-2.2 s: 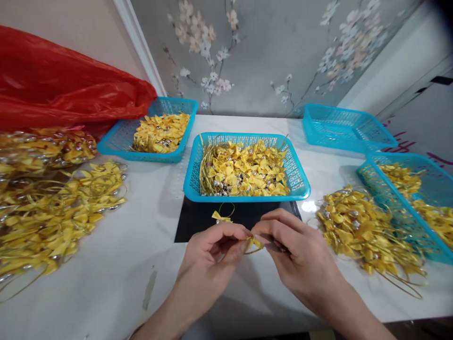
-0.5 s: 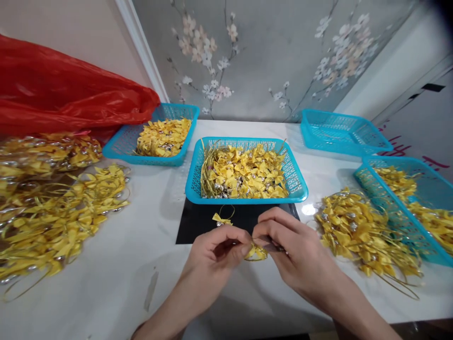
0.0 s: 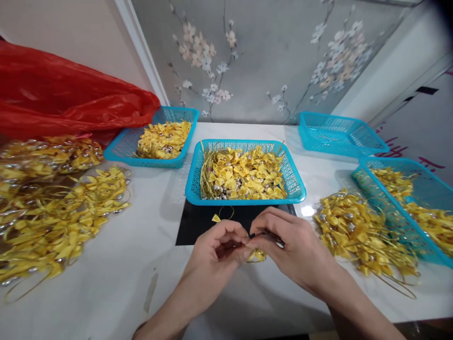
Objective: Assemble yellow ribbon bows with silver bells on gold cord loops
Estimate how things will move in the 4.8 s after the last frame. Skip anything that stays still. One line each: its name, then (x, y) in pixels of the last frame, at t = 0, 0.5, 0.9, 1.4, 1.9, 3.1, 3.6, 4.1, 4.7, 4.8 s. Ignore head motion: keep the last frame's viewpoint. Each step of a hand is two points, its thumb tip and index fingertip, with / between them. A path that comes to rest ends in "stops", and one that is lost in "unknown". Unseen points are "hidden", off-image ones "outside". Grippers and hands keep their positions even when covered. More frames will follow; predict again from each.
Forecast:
yellow ribbon bow with silver bell and gold cord loop: (256, 254) (251, 244) (251, 243) (251, 242) (253, 247) (244, 245) stops
metal thread snips: (275, 240) (279, 236) (268, 247) (267, 243) (275, 237) (269, 229) (267, 237) (269, 241) (262, 241) (264, 240)
left hand: (254, 246)/(249, 242) (245, 237)/(240, 229) (245, 236)/(241, 228) (246, 237)/(244, 228) (249, 240)/(249, 233) (243, 236)/(241, 225) (242, 235)/(242, 228) (239, 235)/(241, 229) (241, 237)/(250, 236) (243, 237)/(251, 235)
right hand: (253, 235)/(252, 239) (272, 237)/(258, 225) (266, 245)/(258, 249) (268, 243)/(260, 248) (265, 238)/(274, 254) (251, 232)/(259, 245) (253, 236)/(253, 237) (256, 237)/(254, 243) (258, 242)/(254, 243) (258, 242)/(255, 242)

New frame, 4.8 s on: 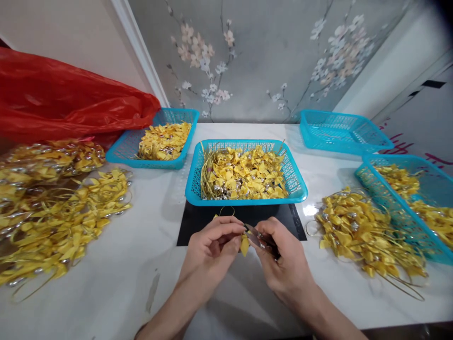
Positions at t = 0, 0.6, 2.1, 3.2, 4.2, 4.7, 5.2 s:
yellow ribbon bow with silver bell and gold cord loop: (246, 244) (249, 244) (253, 235) (253, 240) (257, 240) (245, 239) (244, 240)
metal thread snips: (264, 241) (267, 243) (304, 243) (274, 259) (308, 272) (331, 281) (331, 281)
left hand: (243, 237)/(251, 235) (249, 237)/(250, 238) (250, 243)/(257, 236) (251, 245)/(256, 240) (251, 240)/(249, 233) (231, 241)/(245, 224) (233, 244)/(244, 233)
right hand: (258, 242)/(255, 243) (260, 243)/(259, 245) (284, 240)/(278, 238) (264, 256)/(262, 268) (281, 243)/(268, 229) (262, 259)/(261, 261) (259, 253)/(247, 254)

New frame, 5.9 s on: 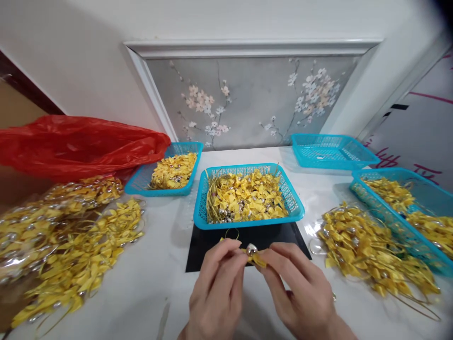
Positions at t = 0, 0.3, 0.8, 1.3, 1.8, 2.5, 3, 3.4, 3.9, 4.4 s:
yellow ribbon bow with silver bell and gold cord loop: (255, 256) (261, 260) (263, 252) (261, 252) (262, 254) (258, 263) (262, 269) (264, 270) (261, 289) (259, 274)
left hand: (233, 261)/(249, 258) (252, 275)/(243, 250) (259, 271)/(254, 261) (250, 258)/(246, 273) (250, 276)/(245, 268) (250, 247)/(259, 262) (257, 257)/(262, 275) (258, 254)/(263, 277) (258, 258)/(260, 290) (251, 253)/(255, 282)
right hand: (268, 265)/(258, 259) (277, 263)/(269, 267) (278, 260)/(273, 270) (274, 262)/(270, 271) (278, 257)/(276, 268) (281, 266)/(275, 255) (278, 256)/(277, 273) (268, 276)/(261, 268) (271, 277)/(266, 313) (275, 280)/(269, 259)

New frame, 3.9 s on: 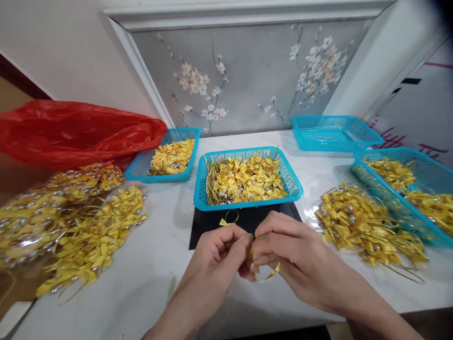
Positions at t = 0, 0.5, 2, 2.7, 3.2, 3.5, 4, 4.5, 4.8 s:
yellow ribbon bow with silver bell and gold cord loop: (255, 259) (253, 246) (252, 239) (253, 238) (255, 239) (262, 243) (251, 251) stops
left hand: (252, 233)/(253, 260) (245, 228)/(249, 253) (237, 221)/(251, 244) (248, 243)/(253, 244) (240, 245)/(252, 244) (236, 245)/(232, 232) (251, 244)/(255, 254) (254, 254)/(258, 275) (249, 249)/(257, 263)
right hand: (263, 248)/(258, 278) (268, 251)/(262, 232) (264, 239)/(263, 240) (276, 242)/(268, 228) (279, 242)/(265, 245) (285, 242)/(277, 256) (288, 258)/(277, 263) (256, 246)/(250, 244) (260, 233)/(264, 248)

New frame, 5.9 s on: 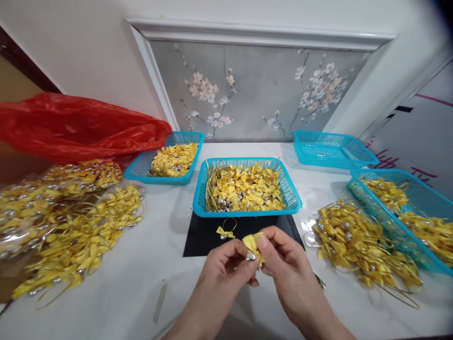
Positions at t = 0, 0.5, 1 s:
left hand: (261, 254)/(258, 266) (259, 252)/(260, 258) (254, 249)/(250, 259)
right hand: (257, 237)/(255, 253) (260, 238)/(255, 251) (273, 237)/(270, 233)

